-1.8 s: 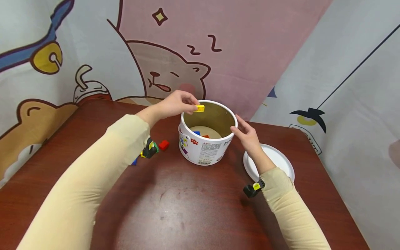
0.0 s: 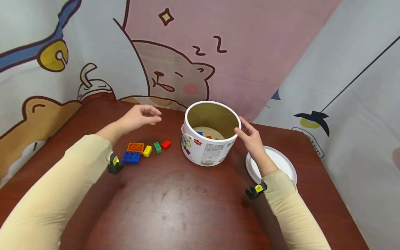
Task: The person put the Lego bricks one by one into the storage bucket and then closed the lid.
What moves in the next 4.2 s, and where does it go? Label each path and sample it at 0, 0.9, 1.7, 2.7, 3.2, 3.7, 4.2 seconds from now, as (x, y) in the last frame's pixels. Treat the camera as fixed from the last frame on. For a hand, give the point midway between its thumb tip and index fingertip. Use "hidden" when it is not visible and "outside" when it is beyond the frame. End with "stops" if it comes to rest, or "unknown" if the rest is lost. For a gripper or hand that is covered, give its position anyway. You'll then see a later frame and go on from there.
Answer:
orange Lego brick: (136, 147) (137, 148) (136, 142) (143, 130) (145, 124) (150, 116) (161, 110)
left hand: (165, 117) (140, 145) (142, 142) (147, 130) (149, 122) (155, 113) (165, 108)

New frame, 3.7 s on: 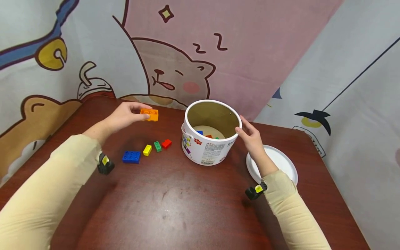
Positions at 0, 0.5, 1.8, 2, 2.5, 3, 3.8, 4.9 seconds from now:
orange Lego brick: (149, 115) (161, 109) (201, 108) (207, 112) (210, 117) hidden hidden hidden
left hand: (154, 112) (165, 107) (206, 107) (211, 110) (217, 114) (196, 109) (137, 140) (137, 151)

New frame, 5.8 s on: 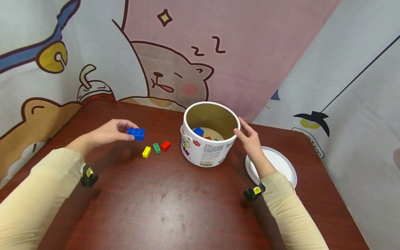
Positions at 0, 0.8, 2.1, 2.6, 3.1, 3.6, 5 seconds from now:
blue Lego brick: (136, 134) (152, 120) (202, 114) hidden hidden hidden hidden
small yellow Lego brick: (146, 152) (146, 152) (146, 152) (146, 152) (146, 152) (146, 152) (152, 122)
left hand: (140, 134) (156, 119) (207, 112) (208, 110) (172, 123) (153, 149) (157, 121)

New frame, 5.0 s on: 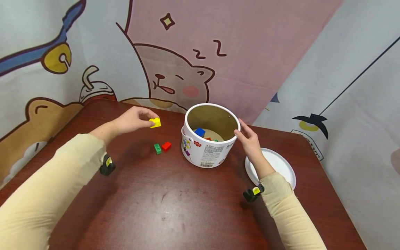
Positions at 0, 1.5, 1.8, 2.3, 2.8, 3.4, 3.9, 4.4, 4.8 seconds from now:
small yellow Lego brick: (155, 122) (207, 116) (213, 133) stops
green Lego brick: (157, 149) (157, 149) (157, 149) (157, 149) (158, 149) (159, 149) (158, 137) (160, 125) (164, 118)
left hand: (159, 121) (212, 114) (208, 112) (171, 128) (161, 147) (161, 150) (161, 138) (163, 124) (168, 117)

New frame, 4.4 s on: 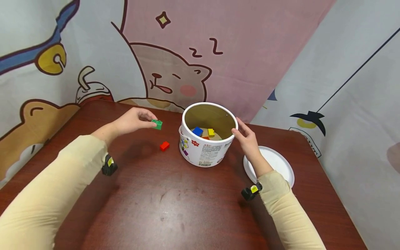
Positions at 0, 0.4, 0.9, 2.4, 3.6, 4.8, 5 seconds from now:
green Lego brick: (157, 124) (161, 117) (180, 114) hidden hidden hidden hidden
red Lego brick: (164, 146) (164, 146) (164, 146) (164, 146) (164, 147) (160, 123) (160, 119)
left hand: (160, 124) (165, 117) (184, 113) (174, 126) (169, 147) (165, 123) (164, 119)

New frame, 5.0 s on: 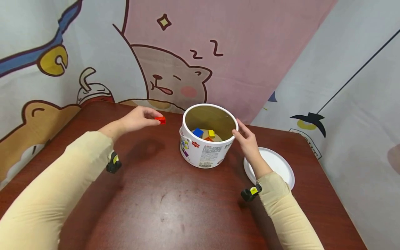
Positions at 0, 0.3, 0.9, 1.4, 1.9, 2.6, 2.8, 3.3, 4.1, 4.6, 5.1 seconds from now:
red Lego brick: (161, 120) (164, 117) (178, 110) (189, 110) (200, 114) hidden hidden hidden hidden hidden hidden
left hand: (165, 120) (169, 117) (183, 109) (194, 110) (204, 114) (208, 115) (206, 115) (216, 119) (271, 147) (261, 159) (253, 166)
right hand: (239, 125) (239, 125) (240, 125) (240, 125) (240, 125) (239, 125) (240, 126) (251, 130) (287, 147) (299, 157) (299, 163)

